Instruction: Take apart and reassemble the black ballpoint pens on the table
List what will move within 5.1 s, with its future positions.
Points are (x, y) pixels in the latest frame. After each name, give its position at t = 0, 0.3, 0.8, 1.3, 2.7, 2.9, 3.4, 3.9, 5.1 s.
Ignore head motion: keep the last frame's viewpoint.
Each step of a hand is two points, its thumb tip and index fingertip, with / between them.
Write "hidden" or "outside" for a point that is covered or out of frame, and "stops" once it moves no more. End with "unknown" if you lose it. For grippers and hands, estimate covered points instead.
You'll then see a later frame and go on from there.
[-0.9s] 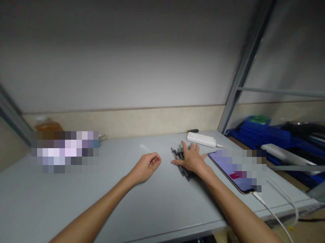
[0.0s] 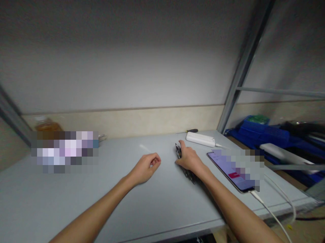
bunch of black ballpoint pens: (184, 164) (185, 162) (182, 148) (171, 154) (168, 156) (166, 155) (166, 157) (168, 156) (170, 162)
left hand: (160, 162)/(161, 164) (160, 162)/(161, 164) (160, 162)/(161, 164) (177, 186)/(176, 156) (174, 179)/(176, 157) (176, 174)/(176, 154) (179, 177)/(177, 157) (175, 173)/(177, 156) (175, 183)/(178, 164)
right hand: (179, 161)/(180, 141) (179, 159)/(179, 141) (176, 148)/(181, 126) (163, 156)/(172, 133) (159, 157)/(165, 137) (157, 161)/(164, 137) (158, 158)/(163, 138) (157, 160)/(166, 138) (156, 164)/(165, 143)

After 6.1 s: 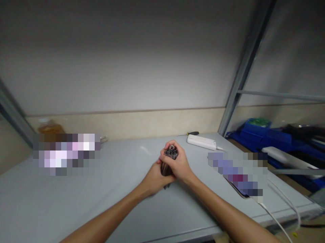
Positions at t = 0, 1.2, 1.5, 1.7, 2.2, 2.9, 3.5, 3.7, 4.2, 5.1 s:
bunch of black ballpoint pens: (169, 163) (141, 170) (140, 171) (138, 173) (138, 173) (136, 174) stops
black ballpoint pen: hidden hidden hidden hidden hidden (145, 176) (157, 168) (163, 164) (169, 158) (170, 159)
left hand: (177, 176)/(177, 161) (147, 164)/(143, 153) (147, 160)/(138, 157) (147, 158)/(136, 157) (146, 160)/(139, 154) (147, 165)/(143, 153) (142, 169)/(143, 153) (143, 168)/(142, 152) (142, 169)/(142, 154) (153, 162)/(151, 152)
right hand: (161, 156)/(168, 149) (148, 163)/(151, 149) (148, 171)/(147, 158) (147, 177)/(146, 157) (148, 174)/(146, 157) (150, 173)/(147, 168) (166, 167)/(163, 166) (173, 161)/(169, 162) (172, 160)/(175, 160) (174, 159)/(176, 161)

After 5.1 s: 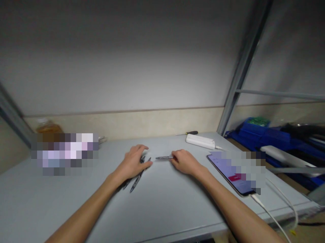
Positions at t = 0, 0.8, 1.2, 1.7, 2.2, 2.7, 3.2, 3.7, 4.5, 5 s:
bunch of black ballpoint pens: (132, 173) (130, 172) (123, 170) stops
black ballpoint pen: (168, 158) (169, 159) (168, 157) (166, 158) (167, 157) (166, 160) (165, 159) (162, 157) (163, 155) (162, 154)
left hand: (151, 162)/(149, 151) (140, 170)/(152, 154) (158, 164)/(161, 155) (159, 157)/(159, 165) (165, 161)/(165, 158) (163, 161)/(161, 163) (162, 158)/(161, 162) (157, 155)/(158, 160) (152, 152)/(153, 160) (151, 152)/(151, 161)
right hand: (172, 158)/(174, 160) (174, 159)/(176, 161) (172, 158)/(174, 160) (170, 156)/(173, 159) (171, 157)/(173, 159) (167, 162)/(170, 165) (168, 157)/(168, 158) (165, 159)/(167, 159) (168, 152)/(168, 157) (168, 153)/(170, 161)

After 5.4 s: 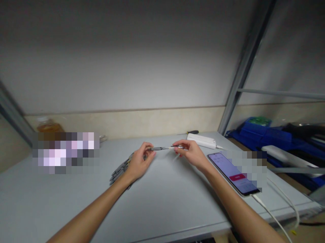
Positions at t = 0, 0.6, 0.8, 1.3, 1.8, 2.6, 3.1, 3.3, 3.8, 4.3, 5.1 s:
left hand: (154, 151)/(153, 150) (153, 152)/(154, 150) (153, 150)/(153, 152) (152, 149)/(151, 159) (148, 146)/(148, 156) (145, 146)/(146, 154) (146, 146)/(146, 154) (146, 146)/(146, 155) (151, 150)/(150, 158) (151, 149)/(150, 149) (155, 149)/(152, 150)
right hand: (173, 149)/(172, 146) (175, 147)/(173, 144) (175, 148)/(173, 144) (175, 147)/(174, 144) (179, 142)/(177, 139) (180, 142)/(179, 139) (180, 142)/(178, 139) (178, 143)/(177, 140) (172, 150)/(171, 149) (173, 146)/(172, 143) (175, 141)/(175, 149)

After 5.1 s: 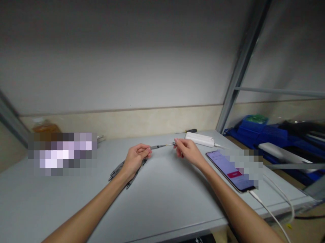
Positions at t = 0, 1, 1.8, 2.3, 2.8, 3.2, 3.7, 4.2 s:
black ballpoint pen: (164, 145) (164, 147) (163, 148) (166, 149) (169, 149) (177, 152) (180, 151) (180, 155)
left hand: (153, 149)/(151, 149) (152, 148)/(150, 149) (149, 152)/(148, 153) (156, 156)/(155, 158) (160, 157)/(157, 160) (167, 165)/(168, 167) (157, 159)/(158, 163) (153, 161)/(155, 161)
right hand: (173, 140)/(174, 148) (171, 144)/(170, 147) (170, 147)/(169, 146) (174, 140)/(179, 149) (175, 139)/(179, 145) (176, 138)/(176, 131) (179, 137)/(179, 130) (177, 138)/(176, 134)

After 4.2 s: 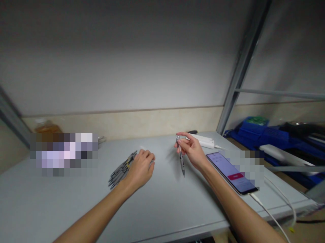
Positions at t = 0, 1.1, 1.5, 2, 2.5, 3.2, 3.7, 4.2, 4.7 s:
black ballpoint pen: (181, 156) (181, 156) (183, 155) (186, 154) (188, 156) hidden hidden hidden hidden
black ballpoint pen: hidden hidden hidden hidden hidden hidden hidden (155, 167) (163, 156)
left hand: (153, 162)/(155, 162) (152, 163)/(153, 162) (150, 162)/(151, 161) (145, 162)/(147, 159) (144, 163)/(147, 160) (144, 162)/(146, 162) (148, 162)/(149, 163) (157, 165)/(159, 168) (158, 159)/(158, 160)
right hand: (177, 140)/(176, 135) (179, 138)/(178, 134) (178, 141)/(177, 134) (188, 157)/(184, 152) (194, 157)/(188, 153) (196, 155)/(192, 153) (196, 154)/(192, 153) (175, 156)/(174, 151) (170, 150)/(171, 158)

